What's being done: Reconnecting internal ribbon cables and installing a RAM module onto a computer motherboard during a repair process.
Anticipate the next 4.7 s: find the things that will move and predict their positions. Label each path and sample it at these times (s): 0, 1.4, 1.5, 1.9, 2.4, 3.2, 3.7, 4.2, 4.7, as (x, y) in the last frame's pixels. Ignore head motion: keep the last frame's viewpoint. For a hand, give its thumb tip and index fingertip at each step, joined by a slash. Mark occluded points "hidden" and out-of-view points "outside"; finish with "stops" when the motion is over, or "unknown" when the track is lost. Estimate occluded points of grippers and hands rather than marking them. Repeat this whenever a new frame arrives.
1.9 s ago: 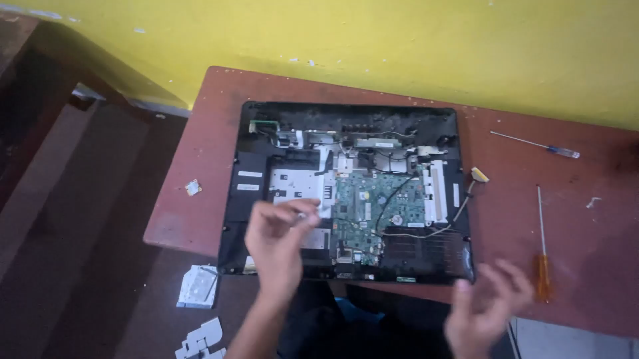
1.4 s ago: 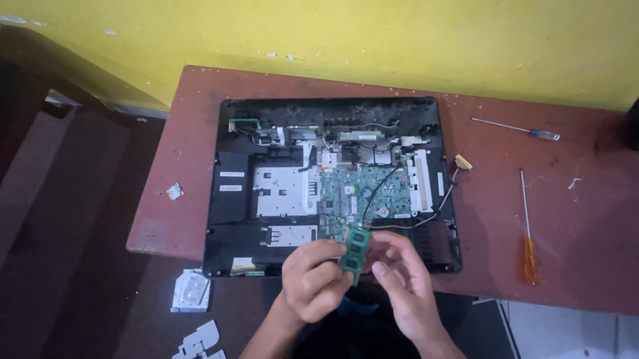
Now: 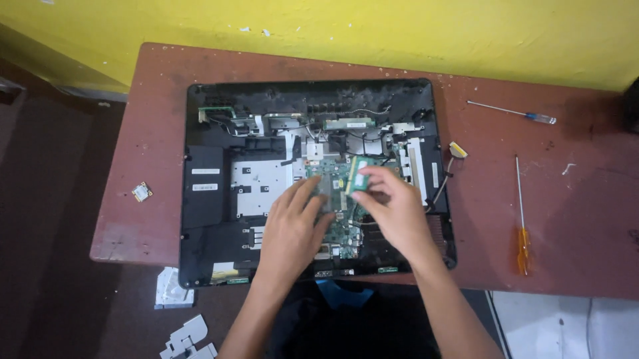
green RAM module: (359, 177) (346, 183) (346, 183) (344, 187) (348, 187) (348, 185) (350, 187) (349, 187) (342, 185)
left hand: (331, 215)/(327, 202) (328, 223)/(331, 195) (329, 224)/(331, 195) (330, 226)/(331, 196) (343, 220)/(331, 187) (336, 222)/(331, 179) (331, 221)/(334, 204) (334, 228)/(339, 211) (332, 229)/(330, 209)
right hand: (353, 197)/(358, 173) (351, 196)/(347, 175) (352, 196)/(346, 173) (350, 198)/(344, 173) (351, 199)/(347, 172) (353, 194)/(345, 174) (354, 198)/(348, 179) (354, 197)/(348, 177) (348, 198)/(341, 174)

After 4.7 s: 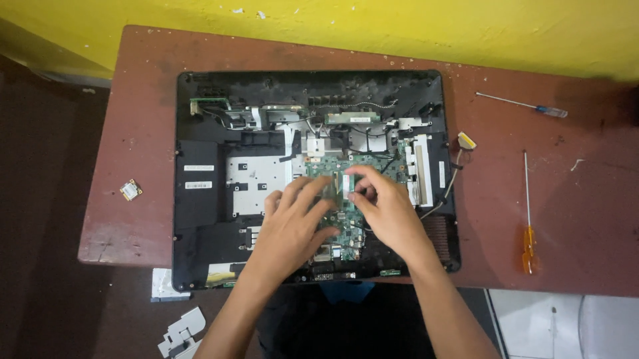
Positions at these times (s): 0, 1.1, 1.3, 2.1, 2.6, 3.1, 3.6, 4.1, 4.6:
left hand: (334, 233)/(333, 212) (336, 231)/(332, 204) (335, 228)/(331, 205) (334, 223)/(331, 203) (334, 223)/(332, 205) (332, 225)/(330, 204) (332, 225)/(331, 207) (333, 225)/(330, 207) (331, 224)/(327, 191)
right hand: (352, 199)/(345, 174) (346, 192)/(343, 173) (346, 193)/(344, 175) (348, 187)/(344, 173) (344, 185)/(348, 172) (345, 190)/(346, 181) (344, 188)/(348, 171) (347, 194)/(346, 171) (349, 196)/(347, 175)

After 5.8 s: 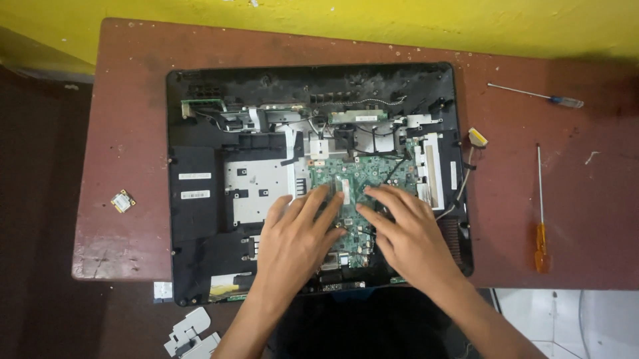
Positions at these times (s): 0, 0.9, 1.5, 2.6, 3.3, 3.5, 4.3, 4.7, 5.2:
small white-labelled Wi-Fi card: (123, 201) (123, 201) (123, 201) (123, 201) (123, 201) (123, 201) (123, 201) (130, 204) (136, 233)
left hand: (344, 229)/(341, 198) (347, 227)/(343, 190) (348, 228)/(347, 194) (344, 236)/(341, 202) (331, 210)/(349, 201) (336, 207)/(349, 200) (126, 241)/(115, 216) (132, 209)/(127, 198) (141, 240)/(128, 231)
right hand: (382, 226)/(358, 209) (375, 227)/(349, 197) (386, 217)/(353, 193) (396, 217)/(363, 193) (447, 245)/(434, 224) (451, 247)/(446, 230) (448, 250)/(451, 229) (443, 257)/(447, 234) (442, 259)/(447, 238)

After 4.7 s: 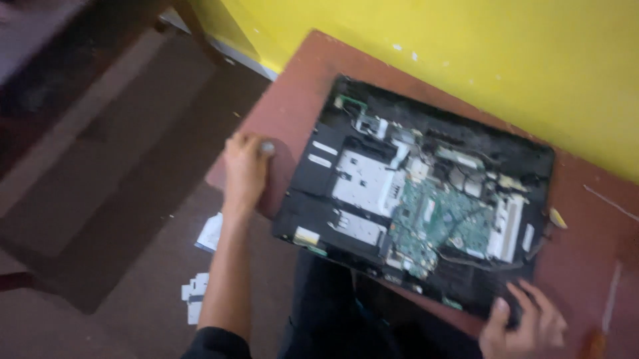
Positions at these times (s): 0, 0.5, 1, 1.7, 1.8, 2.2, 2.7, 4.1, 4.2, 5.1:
small white-labelled Wi-Fi card: (268, 149) (288, 163) (384, 222) (420, 265) (420, 267) (432, 245) (418, 246) (411, 237) stops
left hand: (267, 153)/(269, 143) (286, 170)/(287, 158) (383, 224)/(379, 210) (419, 269)/(410, 252) (419, 272)/(411, 252) (390, 242)/(382, 230) (386, 229)/(404, 223) (379, 210)/(395, 198) stops
right hand: (505, 299)/(512, 284) (505, 300)/(511, 287) (518, 295)/(525, 288) (423, 277)/(421, 258) (421, 277)/(421, 257) (433, 257)/(438, 240) (416, 257)/(420, 240) (413, 244)/(417, 235) (411, 245)/(417, 235) (410, 243)/(413, 231)

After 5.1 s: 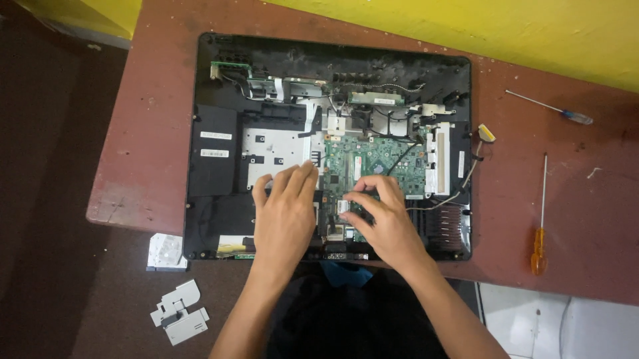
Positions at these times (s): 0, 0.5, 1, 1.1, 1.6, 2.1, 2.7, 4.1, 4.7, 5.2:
left hand: (296, 195)/(313, 172) (303, 192)/(315, 172) (301, 195)/(317, 175) (301, 195)/(316, 175) (308, 195)/(319, 178) (302, 196)/(315, 176) (303, 198)/(315, 177) (333, 214)/(338, 208) (333, 221)/(340, 212) (332, 222)/(340, 214)
right hand: (345, 214)/(345, 200) (354, 229)/(354, 207) (359, 230)/(348, 211) (360, 230)/(348, 210) (356, 223)/(353, 213) (357, 210)/(350, 214) (358, 213)/(347, 213) (386, 230)/(364, 207) (382, 225)/(365, 208) (386, 223)/(371, 212)

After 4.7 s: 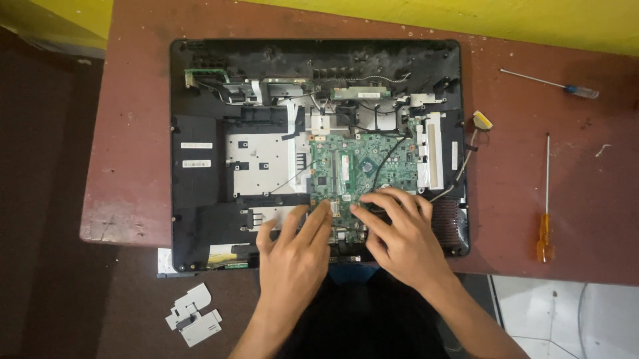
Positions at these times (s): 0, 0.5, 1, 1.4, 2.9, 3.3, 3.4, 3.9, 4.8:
small white-labelled Wi-Fi card: (333, 207) (333, 207) (334, 205) (333, 207) hidden hidden hidden hidden (346, 213)
right hand: (374, 225)/(354, 210) (377, 223)/(360, 213) (376, 221)/(359, 210) (402, 212)/(383, 202) (619, 129)/(619, 123) (602, 143)/(603, 132) (603, 141)/(605, 132) (581, 142)/(578, 134) (515, 241)/(548, 224)

